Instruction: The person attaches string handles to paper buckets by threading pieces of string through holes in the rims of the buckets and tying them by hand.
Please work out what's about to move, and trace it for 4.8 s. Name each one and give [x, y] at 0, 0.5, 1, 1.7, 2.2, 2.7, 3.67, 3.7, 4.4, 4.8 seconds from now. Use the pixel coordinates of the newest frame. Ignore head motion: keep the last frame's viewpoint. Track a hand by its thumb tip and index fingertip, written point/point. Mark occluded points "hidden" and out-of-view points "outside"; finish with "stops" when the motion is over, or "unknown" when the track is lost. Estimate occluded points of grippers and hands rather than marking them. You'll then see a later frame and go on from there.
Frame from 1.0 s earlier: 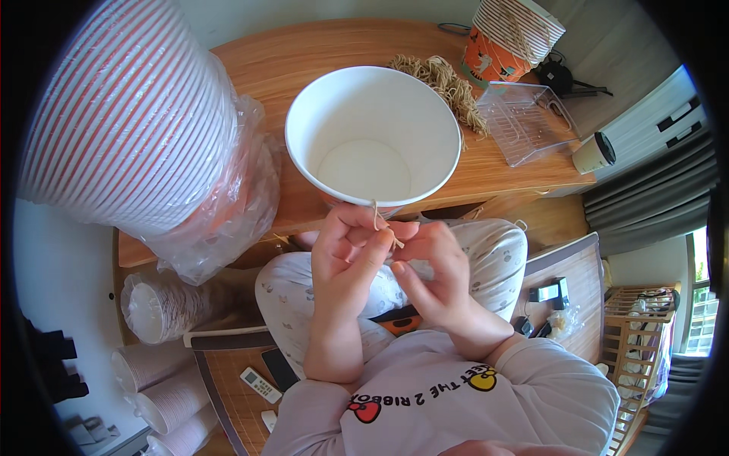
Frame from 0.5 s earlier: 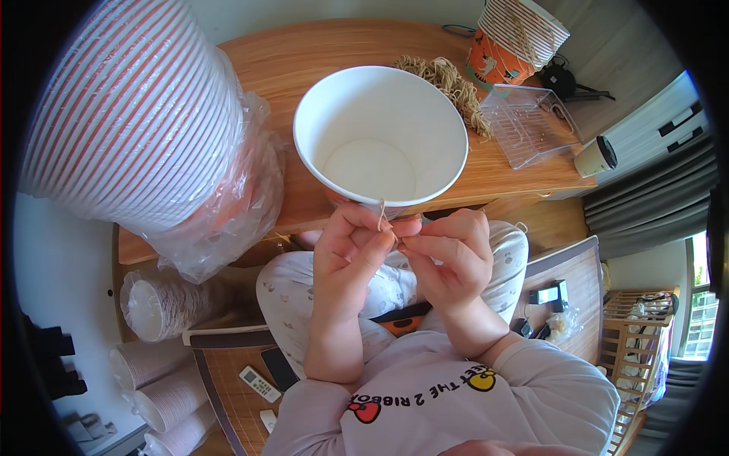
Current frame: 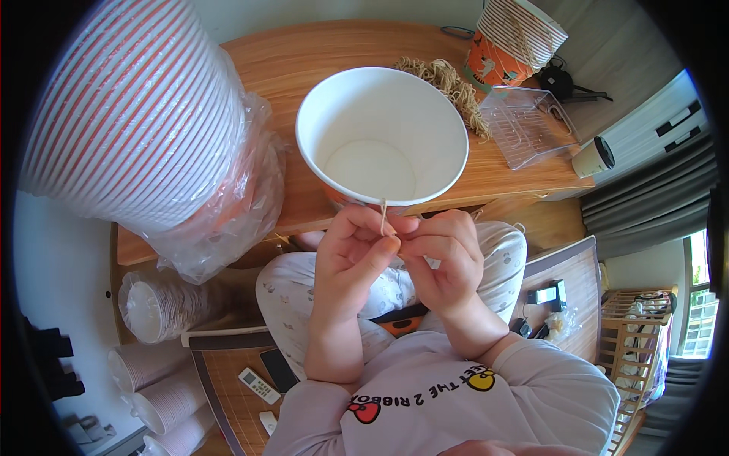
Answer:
orange paper bucket with white interior: [382, 139] [381, 139] [378, 139] [371, 143] [371, 144] [365, 146] [372, 144] stops
piece of tan string: [385, 226] [387, 226] [372, 218] [378, 216] [374, 219] [376, 225] [379, 217] [379, 217] [389, 218] [388, 219]
left hand: [391, 247]/[387, 233] [385, 237]/[377, 225] [363, 231]/[351, 219] [370, 230]/[360, 217] [371, 235]/[362, 220] [381, 242]/[368, 224] [369, 234]/[365, 229] [370, 235]/[365, 230] [378, 236]/[374, 230] [382, 237]/[373, 232]
right hand: [396, 248]/[408, 242] [405, 238]/[423, 233] [374, 233]/[395, 219] [383, 239]/[385, 224] [380, 228]/[374, 219] [387, 219]/[447, 195] [382, 233]/[378, 214] [382, 233]/[378, 214] [395, 233]/[391, 220] [398, 240]/[391, 224]

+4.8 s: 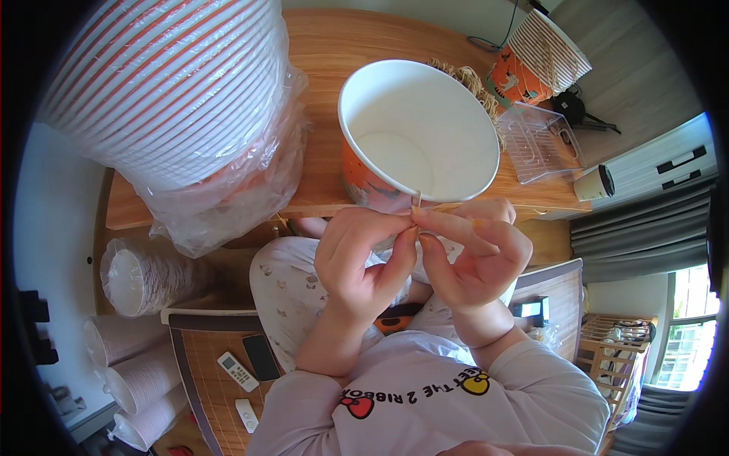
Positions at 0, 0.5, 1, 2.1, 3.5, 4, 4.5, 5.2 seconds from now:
piece of tan string: [417, 212] [420, 212] [435, 214] [419, 215] [409, 217] [407, 217] [408, 222] [413, 226]
left hand: [406, 229]/[402, 223] [409, 229]/[407, 222] [412, 220]/[413, 211] [412, 218]/[409, 207] [400, 227]/[404, 214] [400, 229]/[405, 212] [400, 236]/[406, 226] [409, 243]/[412, 234]
right hand: [421, 234]/[424, 217] [430, 231]/[433, 215] [446, 224]/[493, 213] [429, 220]/[445, 205] [420, 219]/[434, 207] [418, 224]/[434, 211] [400, 247]/[420, 226] [404, 254]/[429, 232]

